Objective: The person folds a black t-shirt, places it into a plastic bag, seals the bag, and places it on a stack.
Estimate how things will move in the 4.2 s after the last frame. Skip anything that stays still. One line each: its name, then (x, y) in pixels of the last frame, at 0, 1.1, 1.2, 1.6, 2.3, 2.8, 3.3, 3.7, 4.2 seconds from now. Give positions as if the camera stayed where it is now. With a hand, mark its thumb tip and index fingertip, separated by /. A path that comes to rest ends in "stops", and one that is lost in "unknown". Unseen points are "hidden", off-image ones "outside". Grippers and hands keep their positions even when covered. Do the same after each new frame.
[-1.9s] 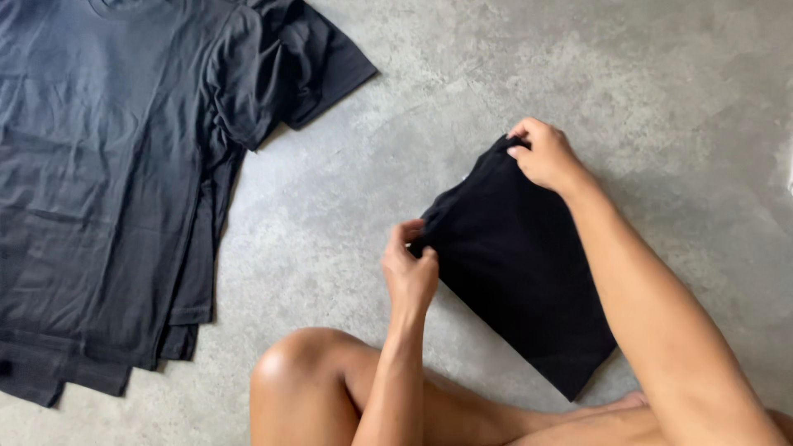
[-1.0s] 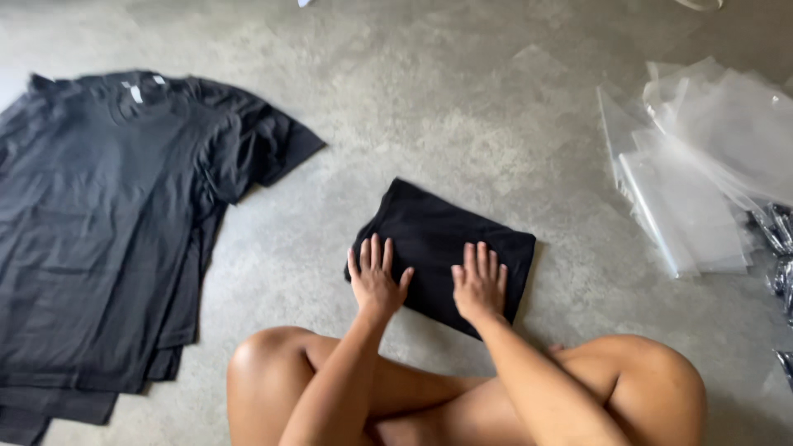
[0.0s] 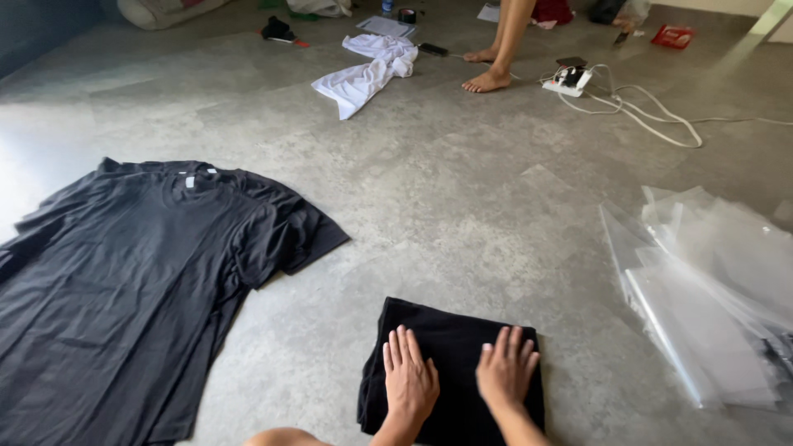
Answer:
folded black t-shirt: (452, 369) (453, 375) (453, 375) (448, 374) (483, 391) outside (466, 350) (441, 322) (448, 322)
left hand: (433, 366)/(411, 336) (436, 406)/(432, 370) (413, 405)/(402, 364) (388, 408)/(351, 395) (382, 412)/(355, 345) outside (413, 235)/(386, 234) (437, 410)/(431, 366) (440, 395)/(436, 355)
right hand: (486, 351)/(508, 332) (457, 400)/(475, 372) (479, 395)/(510, 375) (468, 437)/(467, 404) (443, 424)/(422, 393) outside/(538, 444) (530, 267)/(541, 265) (477, 383)/(498, 379) (489, 386)/(498, 389)

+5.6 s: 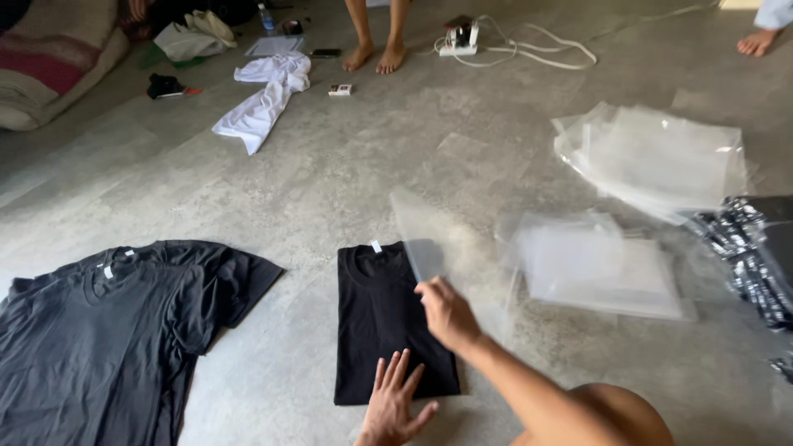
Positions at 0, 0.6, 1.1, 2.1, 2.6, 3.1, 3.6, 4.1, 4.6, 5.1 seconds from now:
folded black t-shirt: (390, 322) (390, 322) (390, 322) (390, 322) (390, 322) (390, 322) (390, 322) (402, 319) (412, 330) (409, 340)
clear plastic zip bag: (449, 248) (380, 349) (368, 335) (368, 349) (377, 372) (362, 355) (373, 340) (290, 354) (292, 360) (296, 350)
stack of clear plastic bags: (595, 266) (595, 266) (599, 252) (609, 236) stops
left hand: (440, 411)/(425, 371) (366, 381)/(369, 387) (336, 395)/(331, 386) (440, 419)/(420, 385) (401, 400)/(407, 391) (335, 384)/(336, 372) (411, 403)/(386, 371) (344, 382)/(316, 374) (374, 392)/(353, 362) (389, 386)/(368, 387)
right hand: (429, 304)/(419, 300) (431, 345)/(416, 345) (521, 296)/(531, 282) (431, 360)/(432, 342) (435, 352)/(439, 349) (433, 381)/(418, 378) (406, 384)/(402, 370) (443, 400)/(429, 368) (466, 354)/(493, 330) (457, 384)/(474, 340)

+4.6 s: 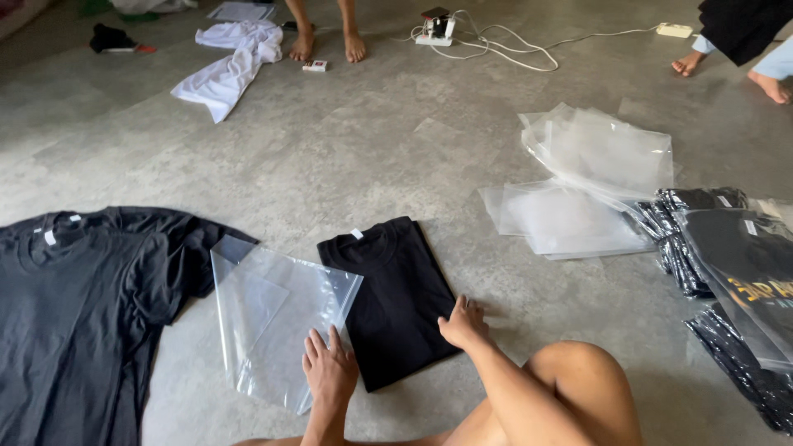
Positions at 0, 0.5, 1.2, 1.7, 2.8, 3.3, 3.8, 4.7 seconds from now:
folded black t-shirt: (390, 301) (387, 310) (398, 313) (410, 329) (407, 326) (427, 333) (402, 323) (381, 327)
clear plastic zip bag: (283, 320) (290, 308) (290, 308) (290, 308) (305, 300) (305, 304) (293, 308) (355, 311)
left hand: (351, 361)/(331, 333) (367, 354)/(345, 356) (379, 361)/(374, 352) (407, 377)/(399, 330) (339, 353)/(336, 340) (347, 350)/(346, 353) (344, 336)/(342, 338) (455, 388)/(442, 381)
right hand: (440, 324)/(465, 302) (431, 352)/(446, 313) (421, 332)/(429, 326) (405, 322)/(414, 322) (402, 330)/(419, 329) (430, 320)/(440, 302) (402, 321)/(398, 316) (386, 346)/(397, 309)

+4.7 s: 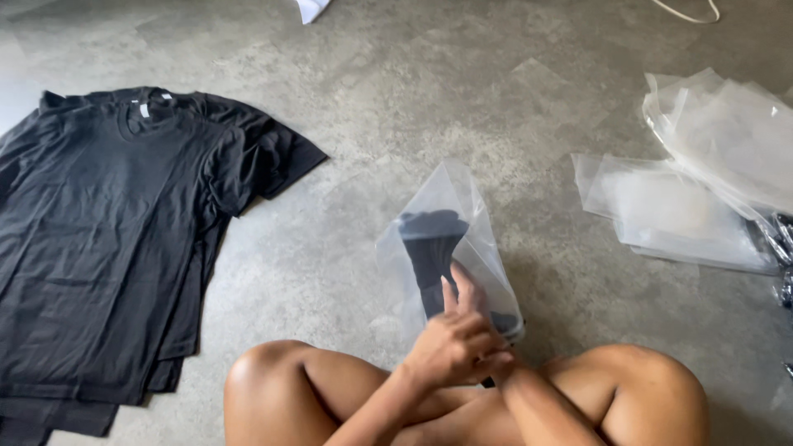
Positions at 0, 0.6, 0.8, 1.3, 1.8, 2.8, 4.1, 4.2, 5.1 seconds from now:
folded black t-shirt: (440, 279) (463, 278) (475, 280) (479, 275) (490, 280) (488, 275) (471, 274) (472, 274) (483, 278)
clear plastic zip bag: (449, 258) (481, 260) (490, 270) (496, 263) (496, 268) (479, 271) (470, 272) (468, 274) (491, 269)
left hand: (513, 363)/(499, 351) (447, 297)/(450, 274) (454, 307)/(460, 282) (458, 301)/(440, 279) (442, 306)/(430, 311) (469, 339)/(481, 312) (423, 337)/(423, 308) (414, 338)/(421, 302) (488, 287)/(475, 258)
right hand: (442, 298)/(462, 265) (474, 275)/(468, 270) (486, 253)/(486, 237) (495, 247)/(494, 239) (488, 259)/(513, 266) (486, 311)/(513, 270) (445, 314)/(445, 275) (446, 311)/(452, 275) (455, 332)/(446, 308)

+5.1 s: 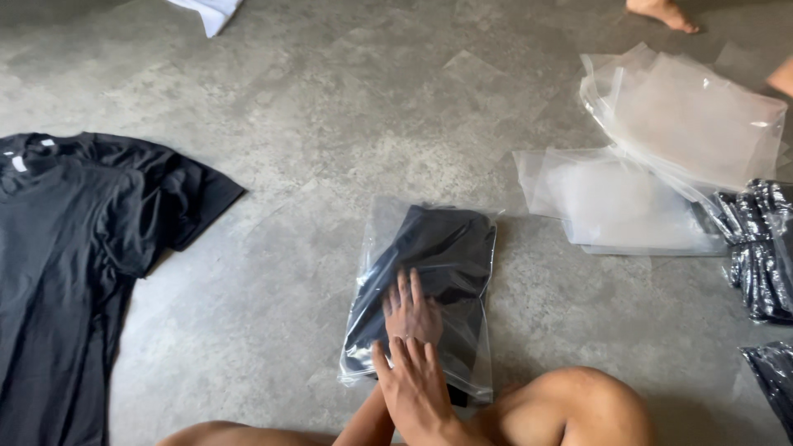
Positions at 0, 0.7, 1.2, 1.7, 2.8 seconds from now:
folded black t-shirt: (424, 297) (410, 285) (408, 278) (414, 271) (412, 270)
clear plastic zip bag: (421, 297) (412, 280) stops
left hand: (430, 306)/(412, 276) (419, 231)/(391, 219) (420, 225)/(384, 203) (457, 260)/(429, 227) (442, 383)/(431, 317)
right hand: (391, 374)/(378, 348) (382, 346)/(371, 340) (379, 335)/(368, 331) (375, 361)/(364, 344) (464, 319)/(483, 316)

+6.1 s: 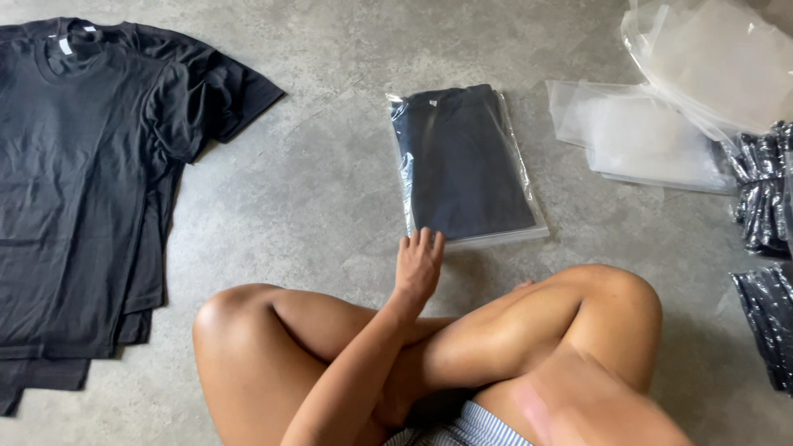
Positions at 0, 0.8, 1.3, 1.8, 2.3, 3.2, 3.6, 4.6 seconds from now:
folded black t-shirt: (463, 164) (466, 176) (458, 180) (455, 181) (456, 184) (429, 168) stops
clear plastic zip bag: (466, 168) (467, 177) (454, 170) (454, 170) (459, 182) (431, 171) stops
left hand: (425, 264)/(438, 245) (455, 251)/(459, 256) (450, 227)/(450, 234) (452, 229)/(452, 232) (444, 268)/(450, 237) (434, 300)/(438, 255) (423, 271)/(415, 247) (410, 278)/(400, 269)
right hand: (517, 423)/(499, 418) (425, 192)/(423, 160) (397, 159)/(389, 132) (401, 162)/(388, 128) (450, 231)/(471, 209) (475, 249)/(488, 221) (516, 213)/(532, 206) (520, 212)/(522, 217)

